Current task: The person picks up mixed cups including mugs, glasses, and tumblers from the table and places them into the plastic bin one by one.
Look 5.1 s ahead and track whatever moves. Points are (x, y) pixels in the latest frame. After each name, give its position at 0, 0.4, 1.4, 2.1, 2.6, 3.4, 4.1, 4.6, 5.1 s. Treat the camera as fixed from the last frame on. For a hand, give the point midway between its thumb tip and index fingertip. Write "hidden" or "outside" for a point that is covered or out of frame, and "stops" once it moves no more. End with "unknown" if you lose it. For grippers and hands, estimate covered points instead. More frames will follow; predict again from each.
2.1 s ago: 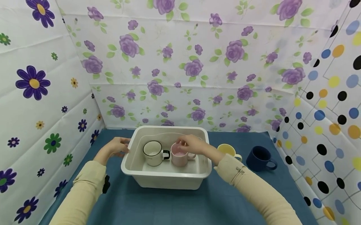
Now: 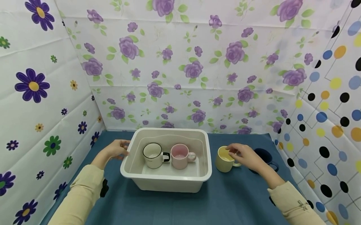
dark blue mug: (263, 157) (263, 157) (263, 157) (263, 157) (263, 157) (257, 162) (257, 163) (257, 163) (253, 159)
right hand: (224, 151) (234, 152) (247, 151) (250, 154) (251, 153) (252, 156) (255, 158) (255, 155) (249, 149)

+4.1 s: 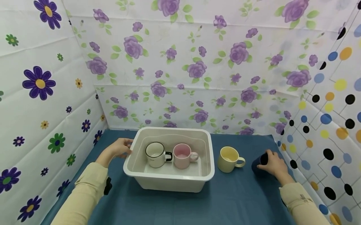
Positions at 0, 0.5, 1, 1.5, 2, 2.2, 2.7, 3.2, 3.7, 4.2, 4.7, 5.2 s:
dark blue mug: (261, 164) (261, 163) (258, 158) (253, 154) (249, 151) (246, 150) (239, 146) (233, 143) (223, 144) (208, 144) (196, 145) (187, 148)
right hand: (257, 159) (257, 156) (252, 150) (248, 145) (244, 143) (241, 141) (234, 138) (227, 135) (216, 136) (202, 136) (190, 137) (179, 141)

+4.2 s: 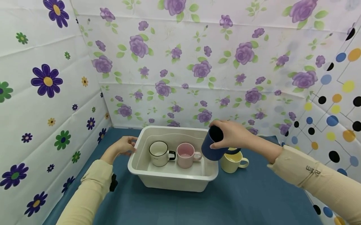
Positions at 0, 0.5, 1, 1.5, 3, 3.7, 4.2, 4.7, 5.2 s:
dark blue mug: (214, 144) (202, 144) (193, 147) (183, 154) (165, 163) (160, 163) (156, 165) (153, 166) (153, 167)
right hand: (207, 136) (195, 137) (184, 140) (173, 148) (156, 160) (151, 160) (148, 166) stops

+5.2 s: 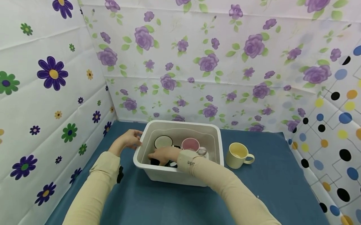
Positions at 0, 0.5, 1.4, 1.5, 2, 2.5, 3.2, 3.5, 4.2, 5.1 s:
right hand: (152, 163) (154, 162) (163, 160) (164, 160) (172, 161) (176, 159) (180, 154) (183, 152) (202, 147) (227, 139)

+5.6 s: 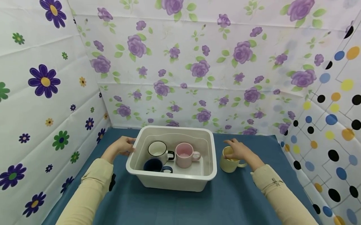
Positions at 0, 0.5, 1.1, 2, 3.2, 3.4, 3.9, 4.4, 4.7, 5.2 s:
pale yellow mug: (229, 160) (229, 160) (230, 161) (230, 161) (224, 154) (225, 151) (227, 148) (224, 146) (223, 146) (219, 144)
right hand: (220, 149) (222, 153) (222, 153) (221, 155) (221, 146) (222, 143) (224, 137) (222, 135) (221, 134) (218, 132)

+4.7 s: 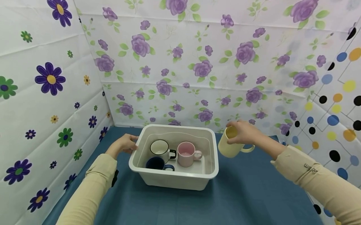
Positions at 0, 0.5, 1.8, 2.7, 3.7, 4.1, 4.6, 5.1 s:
pale yellow mug: (230, 142) (227, 140) (202, 147) (191, 158) (190, 161) (189, 162) (189, 164) (188, 166)
right hand: (224, 134) (220, 132) (194, 139) (181, 152) (179, 158) (179, 160) (178, 161) (179, 165)

